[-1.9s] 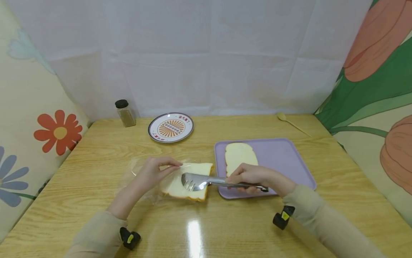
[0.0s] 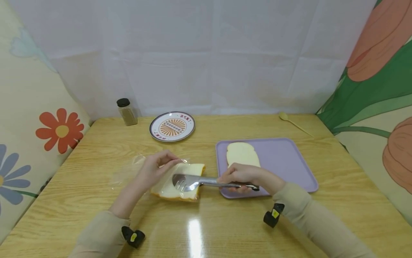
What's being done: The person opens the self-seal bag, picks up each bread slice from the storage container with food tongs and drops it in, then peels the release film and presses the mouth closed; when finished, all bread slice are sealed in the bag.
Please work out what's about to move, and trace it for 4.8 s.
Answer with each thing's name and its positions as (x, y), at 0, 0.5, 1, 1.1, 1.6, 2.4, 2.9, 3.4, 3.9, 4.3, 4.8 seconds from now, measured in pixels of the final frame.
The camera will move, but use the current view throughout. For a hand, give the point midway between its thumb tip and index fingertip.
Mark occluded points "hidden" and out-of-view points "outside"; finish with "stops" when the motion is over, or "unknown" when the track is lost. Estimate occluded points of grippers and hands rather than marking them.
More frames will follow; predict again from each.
clear self-seal plastic bag: (150, 176) (156, 181) (154, 179) (154, 179) (155, 183) (153, 179) (156, 171) (152, 172) (153, 170) (152, 171) (152, 178)
left hand: (166, 161) (168, 167) (171, 166) (171, 164) (172, 167) (171, 164) (172, 166) (172, 163) (174, 167) (174, 164) (170, 165)

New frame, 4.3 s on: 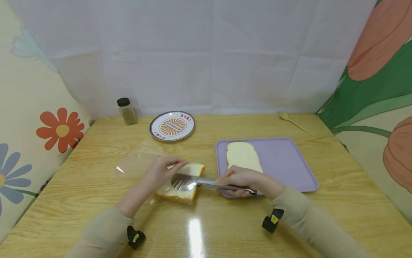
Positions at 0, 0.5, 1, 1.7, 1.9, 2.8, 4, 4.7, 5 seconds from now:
clear self-seal plastic bag: (152, 170) (152, 177) (149, 173) (152, 181) (152, 181) (154, 178) (156, 180) (155, 178) (158, 179)

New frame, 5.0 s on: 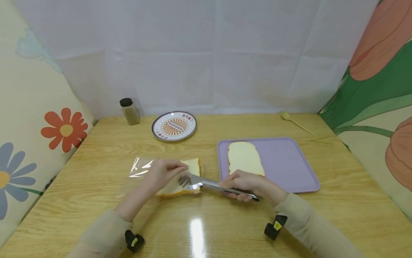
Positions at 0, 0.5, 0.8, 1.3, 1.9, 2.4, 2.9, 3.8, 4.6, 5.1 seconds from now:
metal food tongs: (216, 186) (218, 178) (217, 181) (218, 181) (220, 178) (247, 175) (278, 186) (278, 201) (275, 196) (272, 187)
left hand: (174, 167) (171, 160) (170, 159) (171, 159) (170, 159) (172, 154) (176, 163) (172, 160) stops
right hand: (208, 189) (214, 184) (210, 185) (209, 184) (212, 182) (239, 182) (268, 195) (268, 207) (264, 202) (262, 195)

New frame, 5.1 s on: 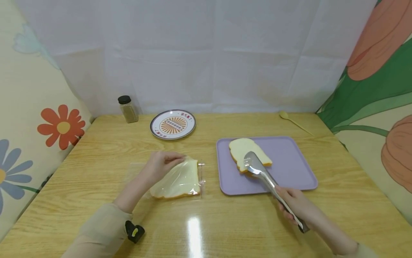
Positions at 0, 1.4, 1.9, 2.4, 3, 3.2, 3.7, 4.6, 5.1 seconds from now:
metal food tongs: (271, 185) (269, 171) (256, 179) (251, 183) (247, 188) (245, 189) (239, 187) (234, 184) (233, 185)
white bread slice: (176, 179) (176, 179) (176, 179) (176, 179) (176, 179) (176, 179) (172, 183) (169, 182) (168, 182)
white bread slice: (249, 155) (248, 153) (227, 167) (222, 172) (214, 180) (211, 182) (204, 180) (201, 178) (200, 179)
right hand: (260, 193) (259, 179) (250, 188) (243, 190) (238, 192) (238, 194) (232, 192) (227, 189) (227, 190)

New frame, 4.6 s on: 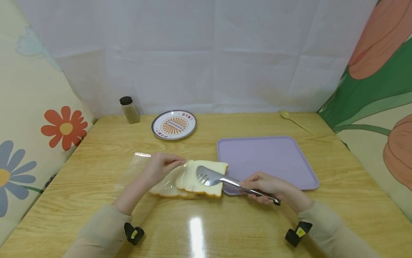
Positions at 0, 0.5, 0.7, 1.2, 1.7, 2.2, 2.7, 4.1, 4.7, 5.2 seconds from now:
white bread slice: (170, 182) (169, 182) (169, 183) (168, 185) (164, 185) (165, 189) (168, 194) (166, 199) stops
white bread slice: (202, 178) (201, 179) (200, 177) (199, 178) (196, 179) (199, 181) (202, 182) (202, 189) (198, 186) (198, 186)
clear self-seal plastic bag: (160, 177) (158, 176) (159, 177) (158, 179) (155, 178) (160, 184) (164, 189) (163, 192) (159, 185) (161, 187)
left hand: (172, 161) (171, 158) (173, 161) (174, 164) (172, 160) (172, 166) (176, 170) (179, 177) (180, 174) (178, 172)

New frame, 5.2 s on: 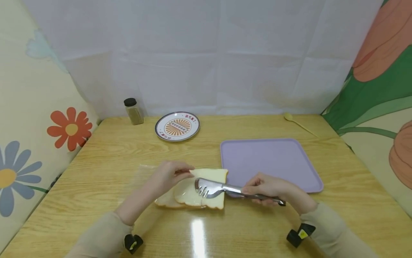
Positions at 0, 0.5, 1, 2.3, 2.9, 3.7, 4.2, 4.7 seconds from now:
metal food tongs: (237, 191) (234, 190) (236, 192) (238, 190) (239, 183) (232, 187) (241, 194) (240, 195)
white bread slice: (167, 199) (170, 200) (167, 201) (169, 201) (168, 206) (151, 189) (162, 207) (166, 205)
white bread slice: (202, 188) (201, 188) (202, 189) (199, 187) (197, 189) (188, 187) (191, 191) (190, 186)
right hand: (230, 195) (228, 195) (229, 197) (232, 195) (231, 190) (221, 191) (233, 200) (232, 201)

